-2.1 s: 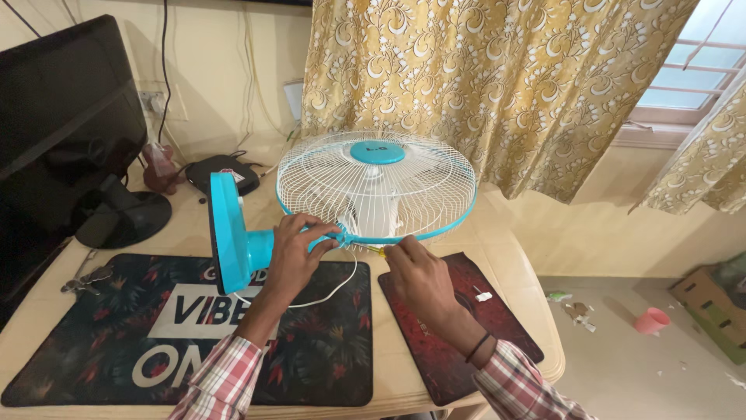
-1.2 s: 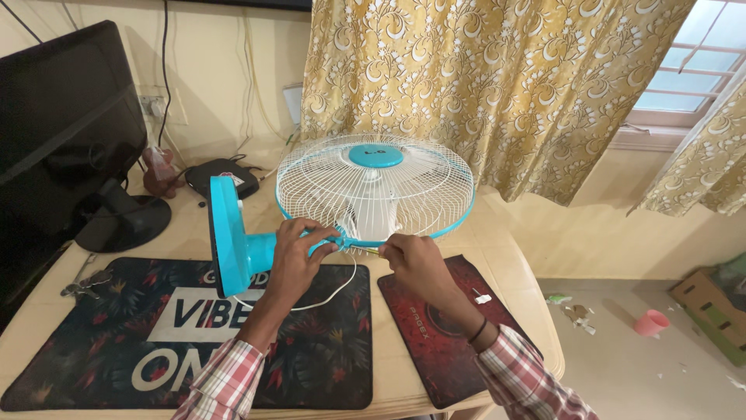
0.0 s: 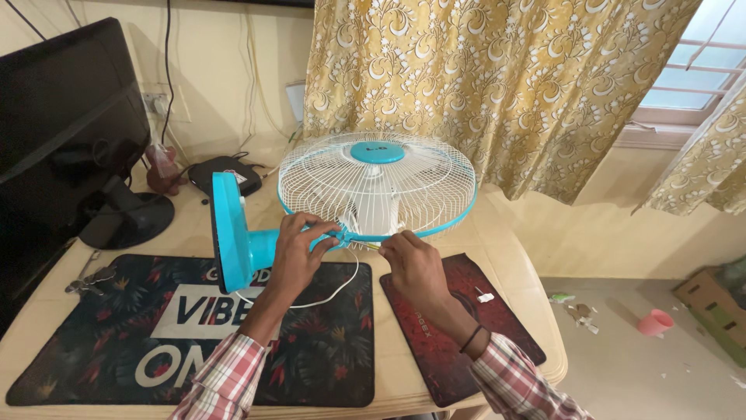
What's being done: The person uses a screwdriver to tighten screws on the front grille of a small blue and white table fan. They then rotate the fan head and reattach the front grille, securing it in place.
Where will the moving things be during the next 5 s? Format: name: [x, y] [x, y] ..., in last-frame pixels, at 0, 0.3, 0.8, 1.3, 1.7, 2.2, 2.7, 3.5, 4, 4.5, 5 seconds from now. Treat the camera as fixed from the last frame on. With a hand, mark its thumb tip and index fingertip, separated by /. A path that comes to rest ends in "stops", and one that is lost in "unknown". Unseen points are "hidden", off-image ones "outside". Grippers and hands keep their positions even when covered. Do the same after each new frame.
right hand: [385, 250]/[386, 249] [383, 244]/[384, 247] [389, 259]/[389, 251] [392, 256]/[384, 246] [385, 247]/[388, 253] [387, 259]/[391, 251] [382, 259]/[385, 253] [387, 267]/[392, 249] [397, 273]/[385, 250] [386, 254]/[385, 252] [383, 252]/[390, 247]

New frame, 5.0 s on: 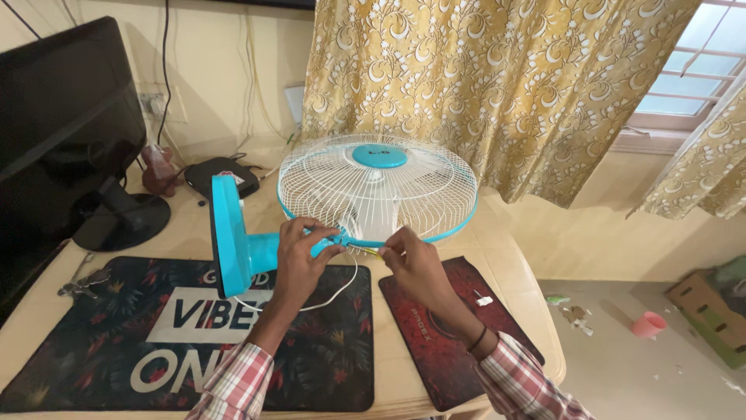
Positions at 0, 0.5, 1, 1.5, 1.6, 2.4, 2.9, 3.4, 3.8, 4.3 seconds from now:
yellow-handled screwdriver: [378, 252] [381, 253] [378, 256] [379, 256] [384, 260] [382, 253] [368, 251] [366, 244] stops
left hand: [342, 250]/[336, 232] [341, 253]/[341, 234] [341, 248]/[337, 229] [340, 248]/[337, 228] [338, 247]/[331, 230] [332, 241]/[329, 234] [317, 228]/[314, 223] stops
right hand: [383, 252]/[390, 247] [400, 272]/[389, 250] [382, 260]/[383, 258] [386, 255]/[389, 273] [389, 268]/[386, 260] [392, 267]/[384, 240] [374, 265]/[375, 253] [373, 258]/[374, 242] stops

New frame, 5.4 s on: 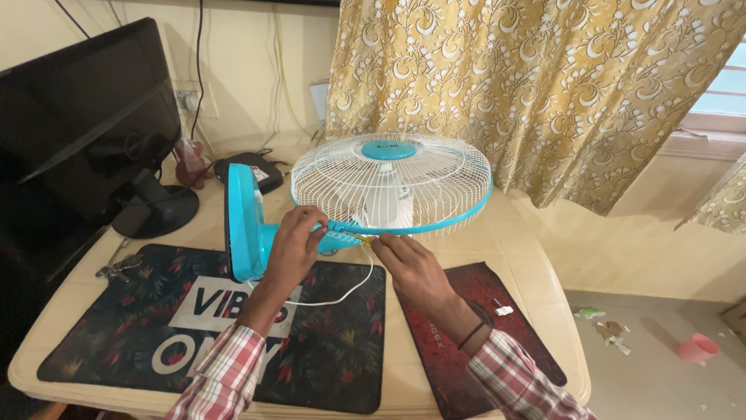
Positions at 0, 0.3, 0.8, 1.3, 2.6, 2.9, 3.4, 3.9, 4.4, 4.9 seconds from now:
yellow-handled screwdriver: [366, 240] [368, 242] [373, 246] [373, 246] [377, 251] [373, 252] [379, 250] [384, 259] [372, 253] [378, 252]
right hand: [393, 263]/[374, 241] [376, 251]/[376, 243] [383, 244]/[389, 243] [387, 260]/[383, 248] [386, 265]/[388, 254] [390, 267]/[381, 249] [384, 250]/[388, 255] [383, 268]/[393, 258] [388, 271]/[380, 248] [387, 251]/[387, 257]

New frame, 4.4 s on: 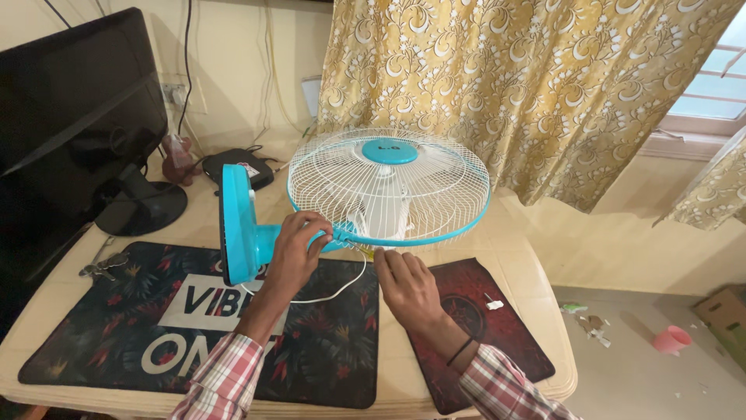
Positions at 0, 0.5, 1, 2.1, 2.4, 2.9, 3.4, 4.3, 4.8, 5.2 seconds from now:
yellow-handled screwdriver: [369, 252] [375, 251] [375, 254] [375, 253] [378, 256] [370, 252] [375, 253] [375, 255] [377, 260] [385, 257]
right hand: [385, 270]/[378, 247] [384, 250]/[384, 256] [386, 265]/[388, 256] [379, 257]/[393, 251] [386, 268]/[390, 257] [385, 270]/[378, 253] [383, 252]/[386, 267] [381, 265]/[383, 253] [385, 260]/[385, 271] [389, 267]/[397, 260]

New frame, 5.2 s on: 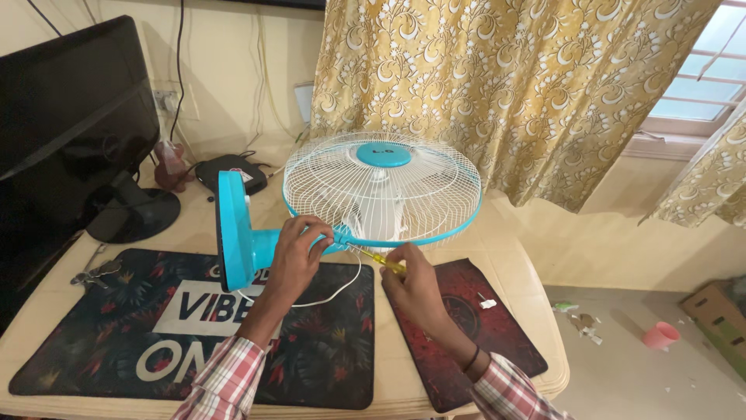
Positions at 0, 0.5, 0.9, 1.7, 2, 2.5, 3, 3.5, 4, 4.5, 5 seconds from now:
right hand: [384, 269]/[392, 262] [381, 266]/[383, 258] [385, 252]/[384, 258] [391, 279]/[380, 256] [388, 276]/[376, 251] [386, 252]/[389, 271] [383, 268]/[381, 255] [374, 274]/[378, 256] [377, 268]/[378, 251] [378, 255]/[382, 258] [383, 266]/[389, 258]

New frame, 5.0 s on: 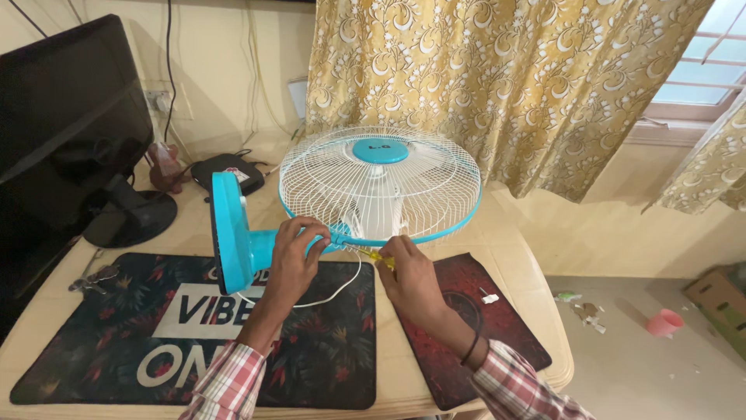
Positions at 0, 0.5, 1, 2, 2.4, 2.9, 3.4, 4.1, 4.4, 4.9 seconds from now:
right hand: [380, 264]/[387, 255] [386, 268]/[375, 246] [373, 250]/[380, 254] [372, 262]/[374, 258] [373, 249]/[381, 256] [383, 261]/[379, 246] [373, 260]/[374, 255] [378, 269]/[387, 253] [389, 276]/[381, 256] [376, 254]/[381, 252]

